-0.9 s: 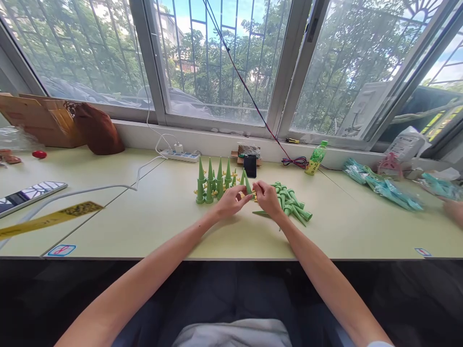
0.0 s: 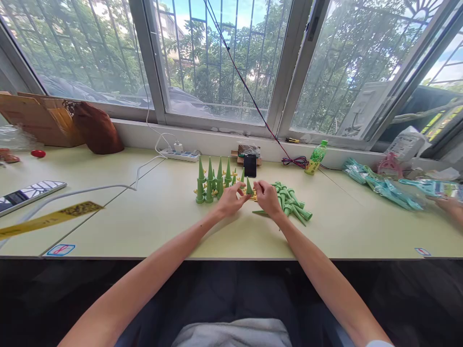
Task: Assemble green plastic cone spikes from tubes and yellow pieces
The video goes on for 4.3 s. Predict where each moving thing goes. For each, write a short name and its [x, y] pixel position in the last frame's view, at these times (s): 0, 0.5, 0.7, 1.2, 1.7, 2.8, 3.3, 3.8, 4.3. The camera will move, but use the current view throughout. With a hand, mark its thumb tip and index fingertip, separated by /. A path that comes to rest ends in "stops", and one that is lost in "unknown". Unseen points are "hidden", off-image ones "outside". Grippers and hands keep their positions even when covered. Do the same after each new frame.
left hand: [251, 196]/[247, 189] [248, 185]/[250, 202] [249, 185]/[252, 204] [252, 188]/[251, 202] [255, 194]/[248, 201] [252, 195]/[247, 186] [250, 192]/[244, 193] [248, 181]/[249, 199] [248, 183]/[247, 194]

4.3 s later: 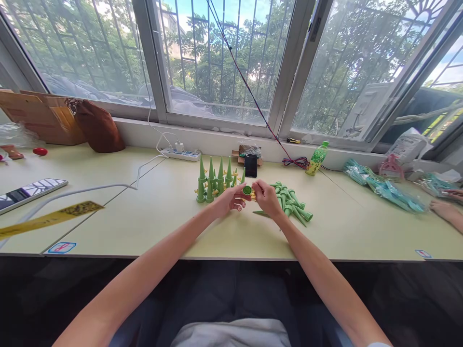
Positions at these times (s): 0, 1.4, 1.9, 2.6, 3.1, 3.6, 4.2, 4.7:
left hand: [248, 183]/[248, 194] [253, 196]/[249, 192] [252, 195]/[251, 192] [250, 182]/[252, 202] [250, 185]/[253, 202] [255, 193]/[248, 200] [256, 196]/[247, 196] [253, 195]/[252, 191]

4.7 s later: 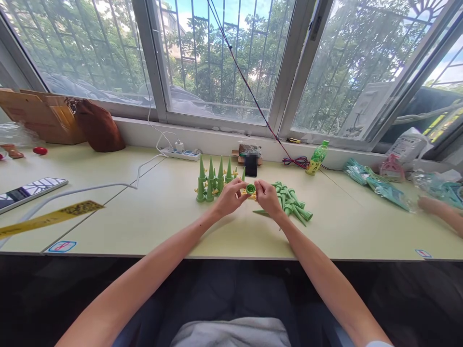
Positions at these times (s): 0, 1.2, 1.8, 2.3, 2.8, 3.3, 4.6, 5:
left hand: [253, 194]/[252, 190] [255, 192]/[252, 199] [249, 182]/[253, 198] [253, 187]/[250, 194] [255, 193]/[250, 192] [255, 195]/[252, 188] [250, 181]/[248, 200] [252, 184]/[251, 201]

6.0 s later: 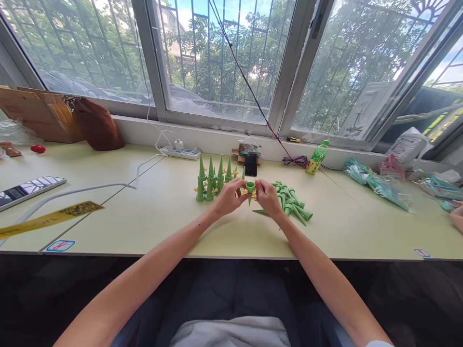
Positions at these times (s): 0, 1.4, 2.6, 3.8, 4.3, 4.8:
left hand: [252, 194]/[249, 189] [250, 184]/[248, 194] [250, 195]/[250, 195] [251, 186]/[250, 199] [255, 196]/[248, 200] [252, 196]/[248, 198]

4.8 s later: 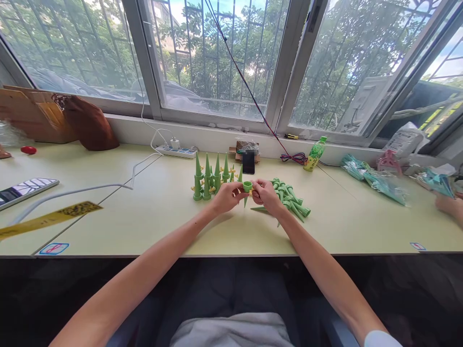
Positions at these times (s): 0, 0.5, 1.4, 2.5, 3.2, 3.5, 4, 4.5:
left hand: [250, 194]/[246, 196] [249, 190]/[250, 187] [251, 189]/[248, 198] [252, 190]/[244, 199] [251, 190]/[246, 196] [250, 189]/[247, 196] [251, 189]/[247, 195] [244, 199]/[244, 191]
right hand: [249, 181]/[256, 187] [253, 176]/[258, 185] [250, 181]/[254, 189] [248, 182]/[254, 188] [247, 182]/[252, 190] [243, 188]/[250, 190] [243, 187]/[249, 191] [257, 175]/[257, 182]

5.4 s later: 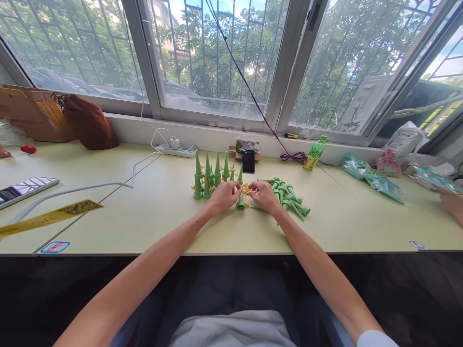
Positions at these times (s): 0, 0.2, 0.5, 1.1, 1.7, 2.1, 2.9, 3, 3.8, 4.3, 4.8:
green cone spike: [240, 200] [240, 199] [240, 199] [240, 200] [240, 200] [240, 200] [240, 200] [240, 200] [240, 199] [241, 198] [236, 183]
left hand: [241, 190]/[241, 193] [241, 190]/[241, 193] [242, 190]/[241, 193] [242, 191]/[241, 194] [244, 186]/[243, 186] [242, 186]/[243, 192] [242, 184]/[241, 191] [243, 184]/[241, 191] [252, 201]/[245, 201] [252, 206]/[247, 199] [243, 187]/[242, 178]
right hand: [250, 192]/[248, 191] [249, 194]/[247, 192] [253, 195]/[249, 192] [253, 194]/[251, 192] [246, 187]/[247, 186] [244, 188]/[245, 186] [245, 185]/[245, 186] [245, 184]/[245, 187] [251, 179]/[250, 182] stops

